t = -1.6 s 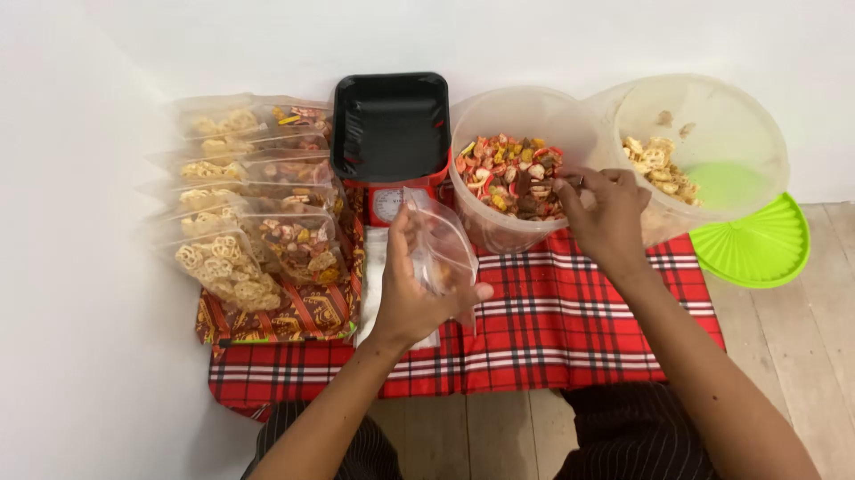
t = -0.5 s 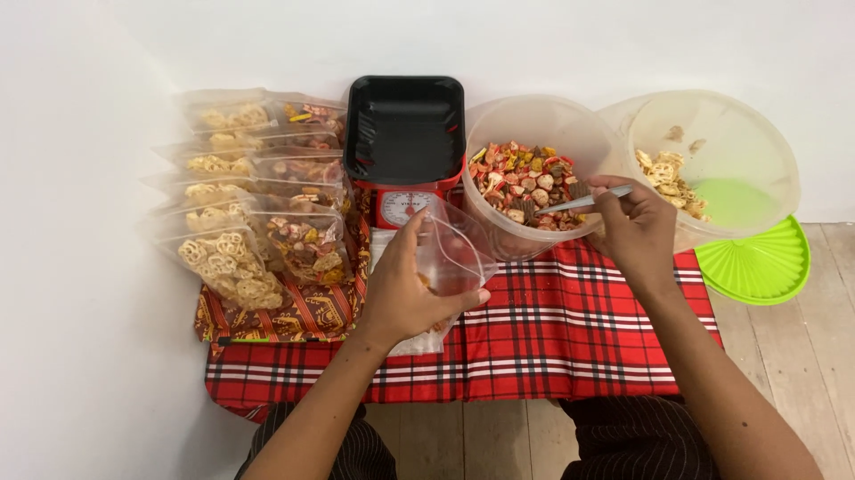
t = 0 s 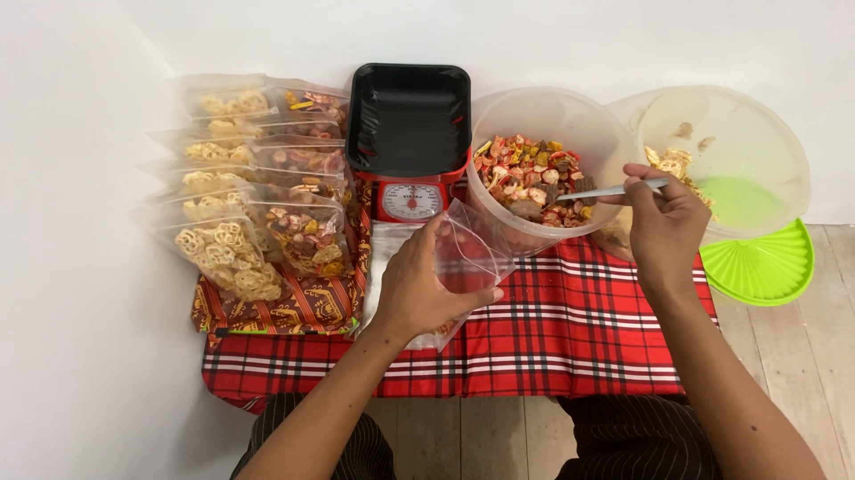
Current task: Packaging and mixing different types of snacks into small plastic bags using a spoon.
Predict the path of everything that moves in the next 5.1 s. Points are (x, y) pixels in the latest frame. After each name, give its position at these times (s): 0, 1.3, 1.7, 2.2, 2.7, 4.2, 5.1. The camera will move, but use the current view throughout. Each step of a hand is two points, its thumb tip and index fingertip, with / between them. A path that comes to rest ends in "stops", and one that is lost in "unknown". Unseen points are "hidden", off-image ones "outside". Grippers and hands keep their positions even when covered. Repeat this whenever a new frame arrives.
metal spoon: (592, 193) (515, 249) (543, 219) (584, 206) (568, 207) (567, 216) (583, 172)
right hand: (633, 180)/(620, 172) (538, 251)/(532, 243) (615, 228)/(608, 226) (617, 184)/(604, 195) (596, 199)/(582, 186) (617, 199)/(608, 181) (620, 187)/(608, 180)

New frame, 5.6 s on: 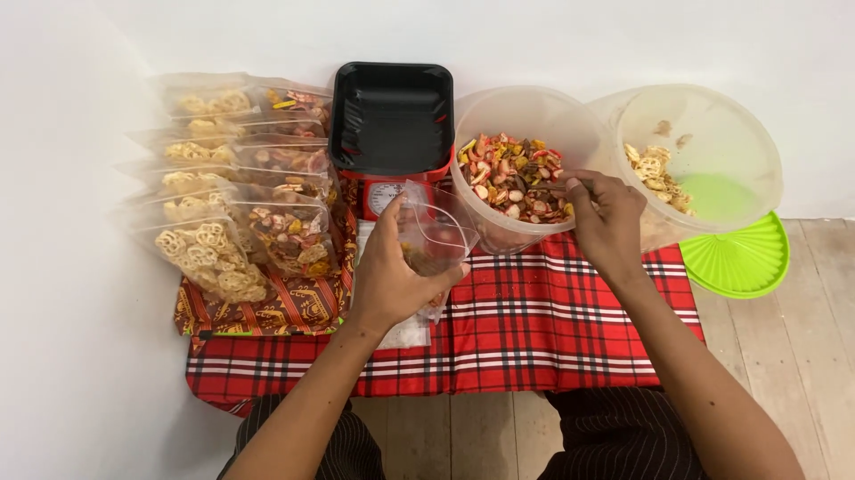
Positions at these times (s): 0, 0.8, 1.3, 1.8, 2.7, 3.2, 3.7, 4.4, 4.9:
clear zip bag: (432, 245) (435, 253) (442, 250) (445, 250) (461, 245) (456, 245) (449, 248) stops
metal spoon: (550, 188) (550, 192) (555, 188) (569, 186) (534, 211) (546, 181) (553, 193) (570, 190) (543, 197)
left hand: (460, 278)/(404, 197) (465, 279)/(409, 202) (470, 281)/(413, 205) (478, 272)/(417, 204) (486, 270)/(427, 197) stops
right hand: (571, 181)/(555, 183) (588, 179)/(577, 166) (602, 177)/(592, 166) (611, 175)/(598, 172) (579, 192)/(568, 182) (605, 199)/(588, 193) (580, 182)/(565, 184) (589, 176)/(588, 185) (569, 188)/(555, 187)

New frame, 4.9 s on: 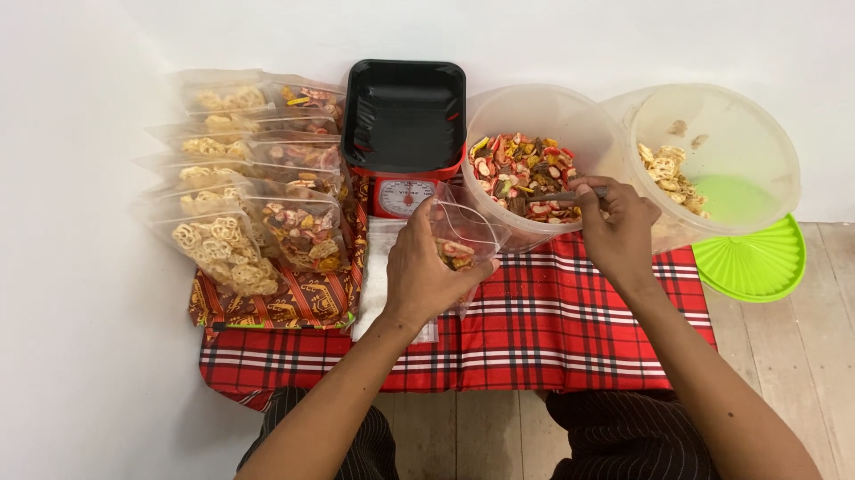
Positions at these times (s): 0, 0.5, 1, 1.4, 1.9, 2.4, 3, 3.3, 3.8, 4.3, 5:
clear zip bag: (458, 247) (460, 247) (462, 246) (463, 247) (466, 246) (477, 249) (481, 253) (474, 255) stops
metal spoon: (554, 196) (565, 193) (581, 187) (578, 192) (522, 224) (510, 240) (513, 245) (583, 176) (563, 203) (571, 197) (578, 192)
left hand: (492, 269)/(438, 201) (492, 269)/(438, 204) (494, 267)/(438, 201) (495, 263)/(437, 201) (495, 267)/(439, 202) (495, 280)/(451, 205) (496, 286)/(460, 208) (501, 276)/(453, 205) (491, 283)/(453, 207) stops
right hand: (581, 188)/(567, 187) (610, 180)/(598, 167) (629, 183)/(619, 168) (627, 179)/(612, 169) (552, 231)/(540, 220) (541, 239)/(528, 236) (535, 243)/(526, 239) (621, 183)/(609, 180) (591, 185)/(575, 189) (612, 185)/(598, 174) (624, 182)/(614, 167)

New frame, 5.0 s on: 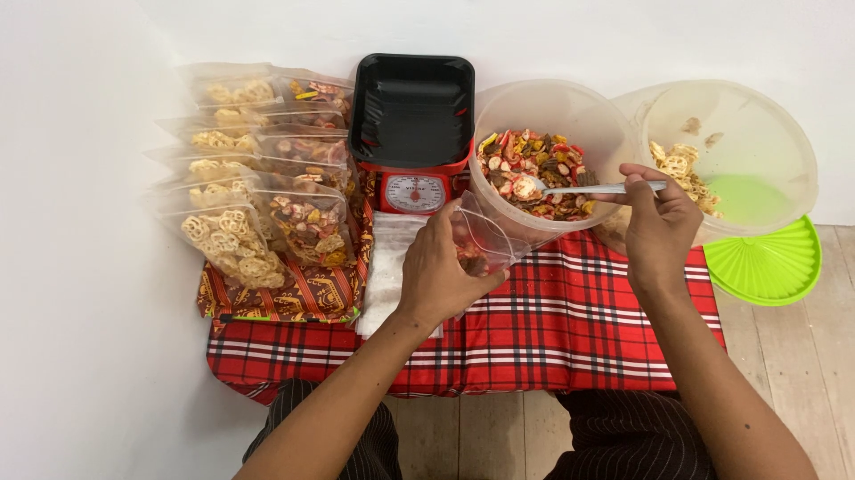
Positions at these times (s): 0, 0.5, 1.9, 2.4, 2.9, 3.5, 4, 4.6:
clear zip bag: (477, 248) (481, 246) (446, 266) (468, 288) (486, 274) (489, 274) (481, 293) (469, 284)
metal spoon: (588, 189) (580, 207) stops
left hand: (499, 279)/(460, 204) (502, 273)/(454, 201) (475, 268)/(414, 208) (470, 281)/(463, 251) (492, 328)/(490, 281) (486, 335)/(494, 298) (469, 267)/(469, 255) (458, 254)/(456, 242)
right hand: (636, 180)/(625, 164) (637, 186)/(620, 176) (463, 280)/(450, 248) (470, 283)/(459, 258) (497, 256)/(487, 240) (492, 257)/(483, 245) (481, 270)/(475, 260) (478, 296)/(469, 282)

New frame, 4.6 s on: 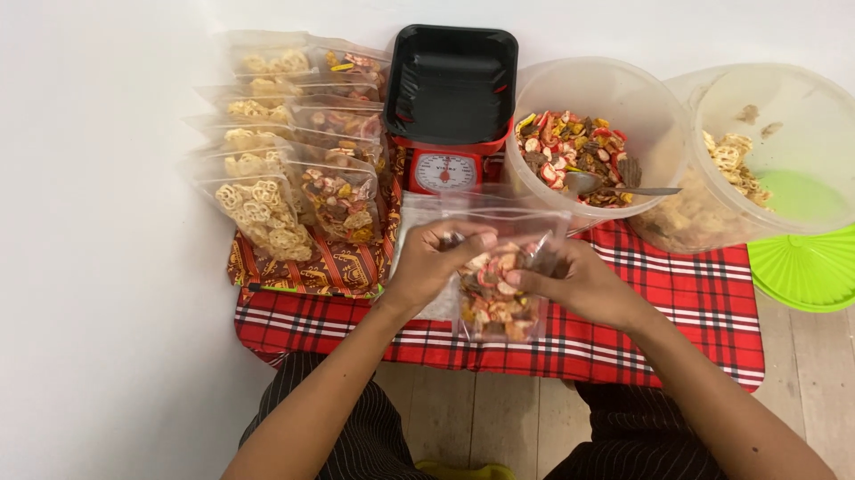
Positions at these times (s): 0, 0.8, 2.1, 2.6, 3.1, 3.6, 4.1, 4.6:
clear zip bag: (501, 267) (474, 245) (468, 245) (474, 242) (475, 245) (474, 241) (485, 238) (482, 236)
metal spoon: (620, 188) (620, 188) (620, 188) (627, 187) (631, 168) (632, 163) (634, 155) (613, 150)
left hand: (492, 235)/(491, 223) (465, 208)/(466, 203) (519, 278)/(438, 187) (515, 268)/(444, 184) (517, 270)/(450, 182) (518, 259)/(449, 173) (523, 266)/(460, 178) (521, 266)/(461, 187)
right hand: (509, 280)/(501, 265) (490, 320)/(473, 244) (493, 306)/(493, 266) (664, 192)/(682, 213) (665, 158)/(684, 170) (676, 142)/(701, 158) (666, 141)/(710, 132) (633, 134)/(636, 121)

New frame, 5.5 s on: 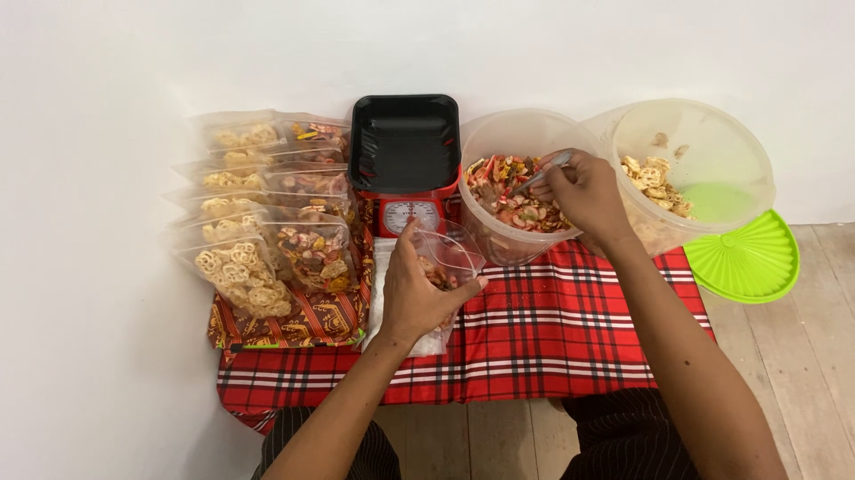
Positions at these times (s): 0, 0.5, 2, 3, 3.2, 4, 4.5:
metal spoon: (534, 177) (544, 175) (547, 174) (559, 157) (568, 190) (556, 189) (549, 189)
right hand: (547, 169)/(535, 168) (572, 160)/(566, 152) (579, 149)/(569, 148) (594, 132)/(584, 131) (578, 167)/(579, 163) (567, 177)/(558, 173) (575, 170)/(567, 165)

